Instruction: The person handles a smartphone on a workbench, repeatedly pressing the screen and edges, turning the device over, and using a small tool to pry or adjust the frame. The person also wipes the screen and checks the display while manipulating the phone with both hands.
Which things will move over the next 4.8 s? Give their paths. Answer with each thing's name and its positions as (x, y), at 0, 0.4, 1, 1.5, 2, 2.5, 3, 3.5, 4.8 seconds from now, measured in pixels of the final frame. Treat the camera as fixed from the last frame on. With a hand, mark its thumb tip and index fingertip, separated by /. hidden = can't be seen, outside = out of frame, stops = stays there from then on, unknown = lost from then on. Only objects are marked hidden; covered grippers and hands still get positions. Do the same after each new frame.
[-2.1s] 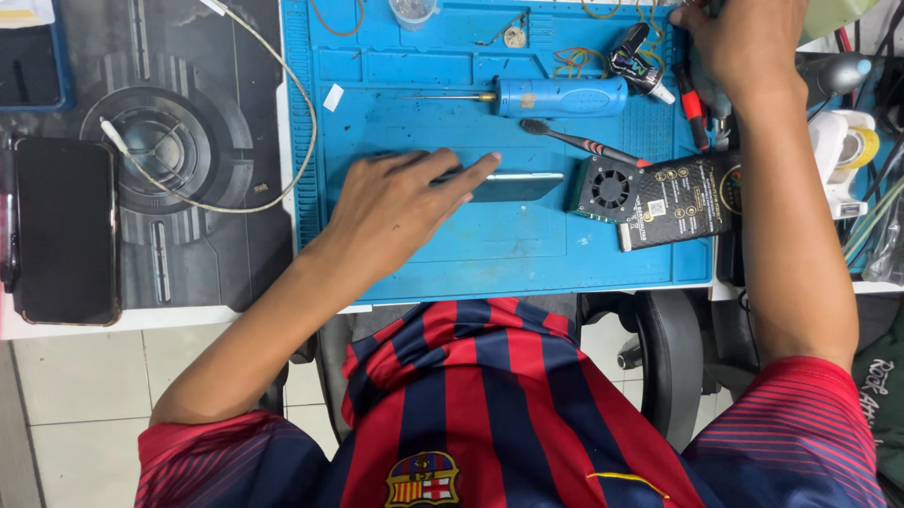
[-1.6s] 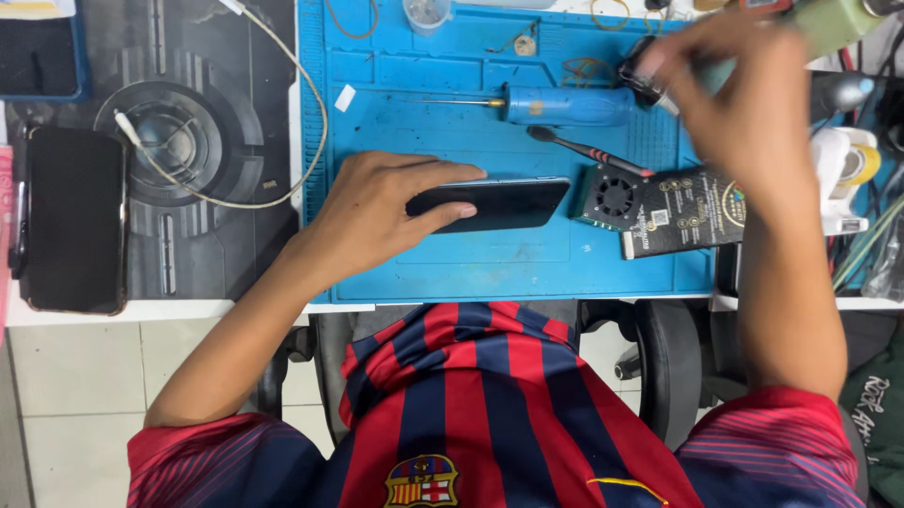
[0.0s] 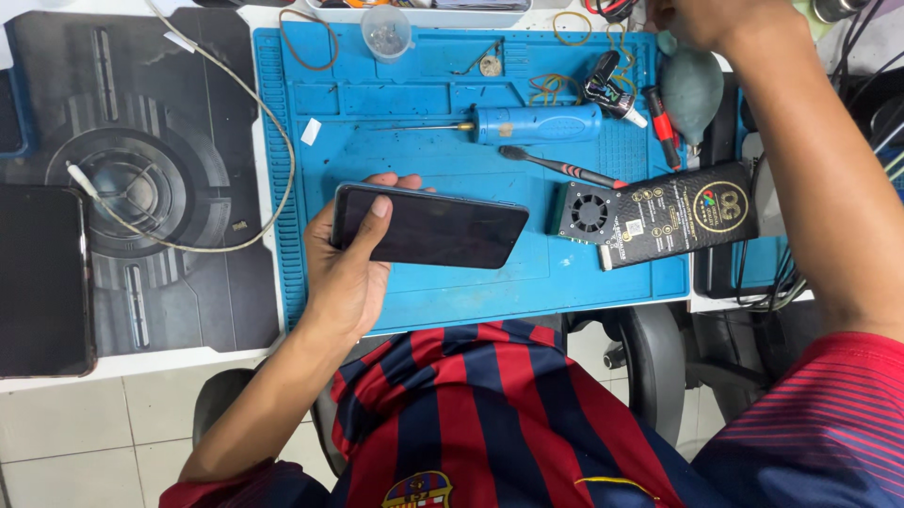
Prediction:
light blue smartphone: (431, 227) (437, 231) (437, 232) (438, 230) (438, 230) (443, 230) (431, 225) (351, 225) (334, 218)
left hand: (384, 205)/(393, 184) (390, 207)/(400, 187) (392, 209)/(402, 187) (396, 209)/(405, 187) (397, 209)/(407, 188) (403, 208)/(411, 187) (389, 199)/(373, 170) (326, 184)/(307, 171) (272, 222)/(332, 170)

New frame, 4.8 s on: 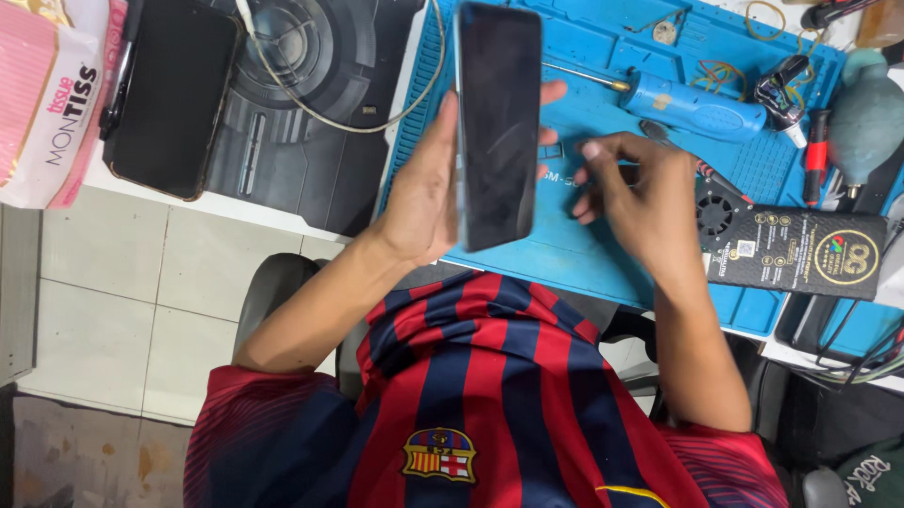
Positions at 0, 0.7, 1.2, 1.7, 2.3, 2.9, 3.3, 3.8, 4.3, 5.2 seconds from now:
light blue smartphone: (499, 124) (530, 129) (559, 129) (571, 175) (551, 210) (588, 237) (587, 237) (597, 245) stops
small green lamp with black fan: (716, 213) (716, 213) (716, 213) (716, 213) (805, 191) (891, 169) (791, 171) (792, 176) (760, 173) (760, 173)
black and gold screen protector box: (798, 251) (798, 251) (798, 251) (798, 251) (798, 251) (798, 251) (798, 251) (798, 251) (815, 251) (786, 352)
left hand: (446, 102)/(515, 76) (535, 193)/(532, 74) (482, 183)/(535, 70) (536, 208)/(534, 141) (562, 223)/(571, 201) (616, 250)/(624, 236) (618, 247)/(630, 231) (615, 243)/(623, 230) (615, 244)/(627, 230) (624, 239)/(623, 218)
right hand: (586, 157)/(576, 157) (529, 258)/(609, 137) (570, 243)/(729, 141) (631, 224)/(799, 274) (632, 262)/(702, 184) (882, 194)/outside (792, 206)/(846, 130) (787, 202)/(833, 141) (765, 266)/(880, 196) (797, 348)/(831, 315)

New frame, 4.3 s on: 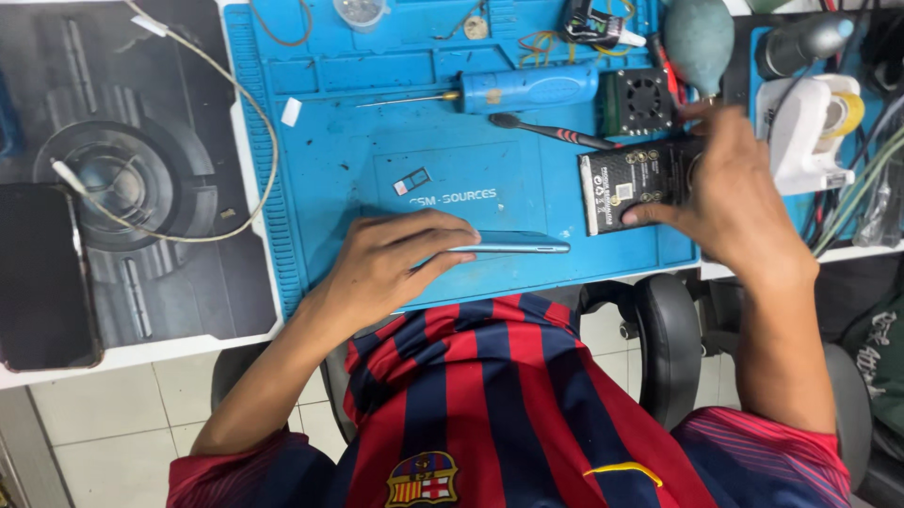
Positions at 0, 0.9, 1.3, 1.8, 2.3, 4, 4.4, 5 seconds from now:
light blue smartphone: (480, 244) (490, 237) (448, 237) (466, 254) stops
small green lamp with black fan: (636, 102) (636, 102) (636, 102) (636, 102) (636, 102) (636, 102) (636, 102) (676, 78)
black and gold screen protector box: (657, 183) (678, 287) (544, 251) (312, 187) (100, 278) hidden hidden hidden
blue rotary tool with metal rod: (520, 89) (520, 89) (520, 89) (520, 89) (520, 89) hidden (404, 55) (404, 55)
crumpled black glue tube: (595, 24) (595, 24) (595, 24) (583, 34) (566, 32) hidden (538, 23) (538, 23)
left hand: (466, 259)/(469, 242) (489, 240)/(480, 221) (485, 283)/(471, 216) (258, 206)/(267, 210) (40, 301)/(68, 264) (211, 282)/(219, 282) (216, 275)/(216, 273) (287, 402)/(283, 368)
right hand: (633, 208)/(694, 106) (691, 274)/(708, 231) (559, 230)/(571, 187) (586, 56)/outside (572, 79)/(568, 5) unknown

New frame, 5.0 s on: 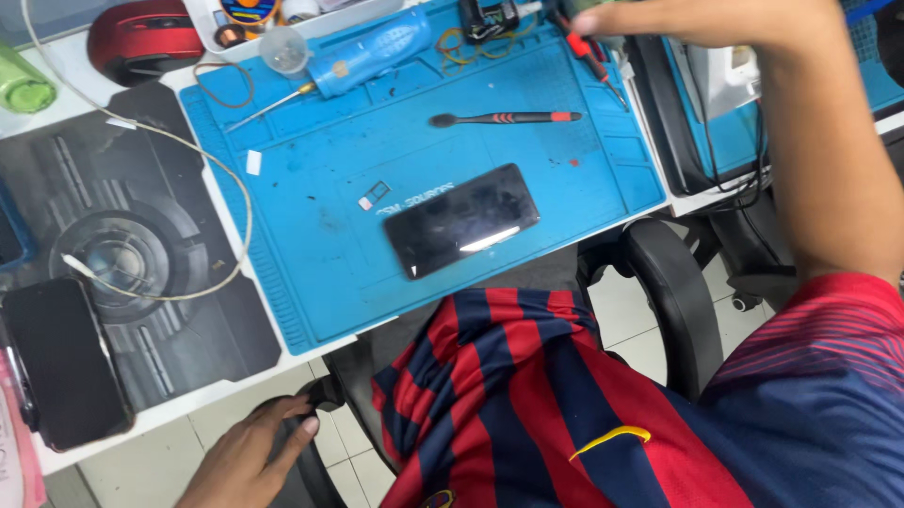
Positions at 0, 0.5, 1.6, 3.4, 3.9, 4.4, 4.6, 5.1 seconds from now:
light blue smartphone: (462, 220) (462, 220) (462, 220) (462, 220) (462, 220) (462, 220) (466, 211) (459, 200)
small green lamp with black fan: (586, 8) (511, 76) (527, 55) stops
gray-green rubber air blower: outside outside (588, 24) (600, 56) stops
thin metal pry pick: hidden hidden hidden hidden hidden (507, 49) (518, 112) (513, 147)
left hand: (310, 417)/(302, 389) (441, 71)/(458, 33) (467, 42)/(481, 1) (709, 250)/(729, 253) (685, 255)/(697, 241) (613, 262)/(593, 242) (486, 258)/(445, 168) (454, 236)/(438, 179)
right hand: (578, 42)/(595, 27) (541, 121)/(511, 40) (619, 44)/outside unknown

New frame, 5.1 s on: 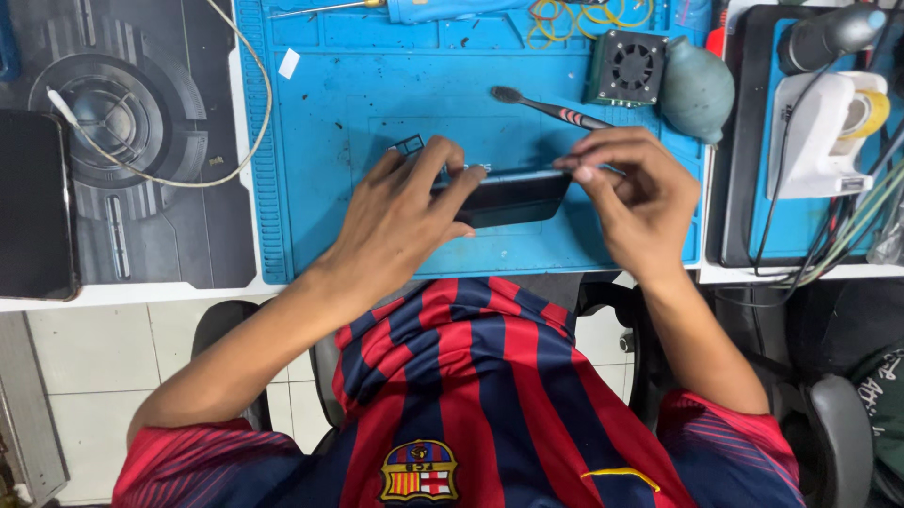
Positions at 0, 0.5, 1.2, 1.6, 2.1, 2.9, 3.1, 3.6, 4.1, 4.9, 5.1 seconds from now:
light blue smartphone: (487, 196) (502, 181) (498, 181) (500, 179) (500, 178) (501, 177) (497, 180) (459, 183) (441, 195) (430, 192) (432, 193)
thin metal pry pick: (568, 165) (567, 192) (568, 198) (570, 198) (558, 207) (537, 209) (525, 214) (497, 210) (470, 222) (487, 181) (480, 186)
left hand: (469, 237)/(474, 172) (474, 221)/(488, 176) (477, 215)/(493, 176) (477, 214)/(493, 176) (478, 212)/(488, 183) (475, 209)/(487, 183) (466, 210)/(487, 180) (472, 227)/(462, 148) (452, 221)/(452, 196) stops
right hand: (582, 168)/(588, 161) (576, 183)/(580, 186) (573, 191)/(581, 188) (575, 192)/(581, 188) (561, 203)/(573, 201) (538, 199)/(555, 208) (518, 214)/(539, 215) (500, 203)/(512, 211) (471, 215)/(487, 227) (490, 182)/(494, 178) (494, 184)/(497, 184)

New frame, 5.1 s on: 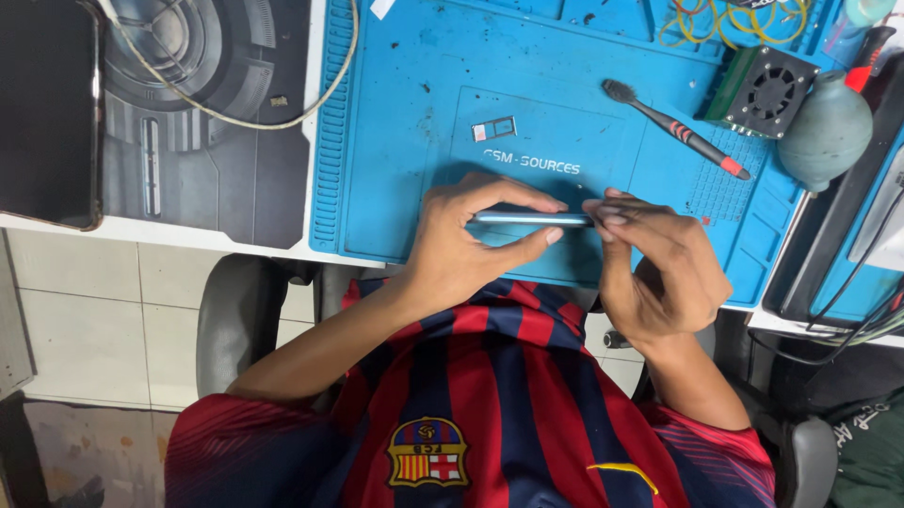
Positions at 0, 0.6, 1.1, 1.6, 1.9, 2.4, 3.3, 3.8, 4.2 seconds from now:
light blue smartphone: (565, 219) (565, 231) (570, 235) (569, 231) (566, 227) (567, 227) (562, 225) (674, 201) (759, 169)
thin metal pry pick: (593, 209) (649, 214) (640, 232) (640, 224) (624, 215) (626, 220) (624, 219) hidden hidden
left hand: (552, 237)/(551, 207) (561, 245)/(547, 217) (558, 249)/(554, 228) (547, 244)/(551, 221) (548, 238)/(552, 215) (542, 239)/(552, 216) (531, 205)/(546, 212) (579, 237)/(588, 204) (683, 313)/(662, 252)
right hand: (608, 210)/(618, 214) (597, 247)/(619, 214) (588, 239)/(607, 230) (591, 236)/(608, 221) (571, 238)/(594, 214) (573, 233)/(591, 216) (579, 230)/(591, 214) (792, 155)/(792, 109) (817, 224)/(743, 204)

